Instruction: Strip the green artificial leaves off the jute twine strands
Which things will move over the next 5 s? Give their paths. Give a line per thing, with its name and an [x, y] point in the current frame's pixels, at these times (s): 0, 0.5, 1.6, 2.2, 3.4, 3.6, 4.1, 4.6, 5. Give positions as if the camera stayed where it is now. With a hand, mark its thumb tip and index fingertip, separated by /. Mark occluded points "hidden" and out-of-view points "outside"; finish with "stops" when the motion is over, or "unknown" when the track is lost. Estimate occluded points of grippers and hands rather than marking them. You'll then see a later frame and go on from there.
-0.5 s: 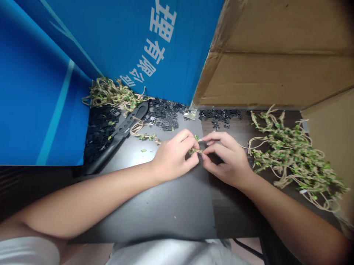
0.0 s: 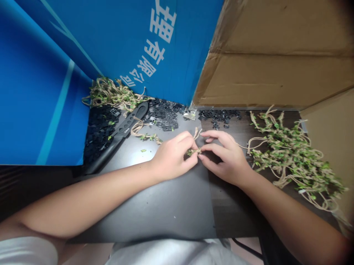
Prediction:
right hand: [202, 155]/[202, 152] [203, 157]/[205, 157] [203, 154]/[204, 154] [214, 142]/[217, 148] [204, 152]/[198, 152] [206, 153]/[198, 152] [205, 155]/[202, 157] [202, 157]/[200, 156] [205, 155]/[203, 157]

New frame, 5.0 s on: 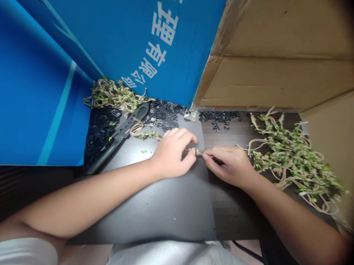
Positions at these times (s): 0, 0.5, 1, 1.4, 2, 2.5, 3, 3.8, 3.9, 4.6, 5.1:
left hand: [193, 151]/[195, 147] [199, 158]/[195, 161] [204, 155]/[204, 160] [201, 153]/[204, 154] [197, 155]/[203, 151] [198, 156]/[204, 153] [200, 159]/[199, 157] [200, 151]/[197, 155] [202, 151]/[201, 154] [201, 159]/[204, 157] [200, 154]/[197, 159]
right hand: [206, 157]/[204, 159] [207, 154]/[206, 155] [205, 154]/[201, 156] [202, 155]/[203, 157] [202, 157]/[205, 159] [203, 159]/[205, 161] [203, 161]/[206, 164] [217, 141]/[219, 151] [214, 143]/[218, 153] [209, 156]/[211, 162] [204, 157]/[202, 150]

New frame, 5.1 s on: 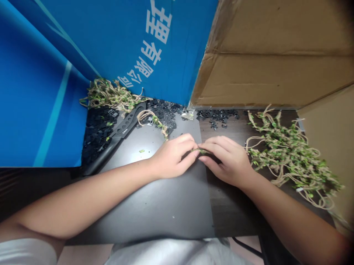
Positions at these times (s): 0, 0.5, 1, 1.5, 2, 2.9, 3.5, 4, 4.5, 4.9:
jute twine strand with green leaves: [199, 150] [196, 155] [196, 151] [196, 152] [196, 151] [195, 149] [193, 148] [191, 150] [192, 147] [192, 145]
left hand: [198, 153]/[194, 158] [198, 159]/[194, 160] [198, 156]/[198, 155] [193, 154]/[197, 152] [194, 152]/[196, 152] [194, 151]/[197, 149] [194, 150]/[197, 149] [200, 155]/[199, 155] [202, 150]/[199, 152] [200, 148]/[200, 148]
right hand: [202, 155]/[199, 148] [202, 157]/[201, 159] [203, 154]/[203, 157] [200, 156]/[200, 159] [202, 151]/[200, 153] [203, 152]/[203, 151] [202, 151]/[201, 151] [205, 152]/[204, 154] [206, 150]/[208, 150] [204, 150]/[205, 147]

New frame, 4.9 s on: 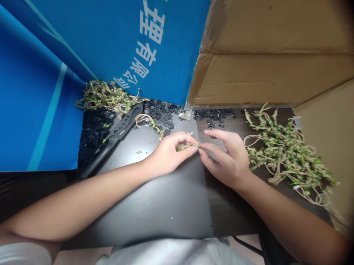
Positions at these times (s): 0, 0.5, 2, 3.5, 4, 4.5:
jute twine strand with green leaves: [189, 146] [191, 147] [193, 149] [195, 153] [274, 123] hidden
left hand: [197, 149]/[198, 149] [196, 150]/[198, 149] [191, 152]/[193, 152] [192, 154]/[192, 153] [190, 150]/[192, 146] [183, 143]/[186, 127]

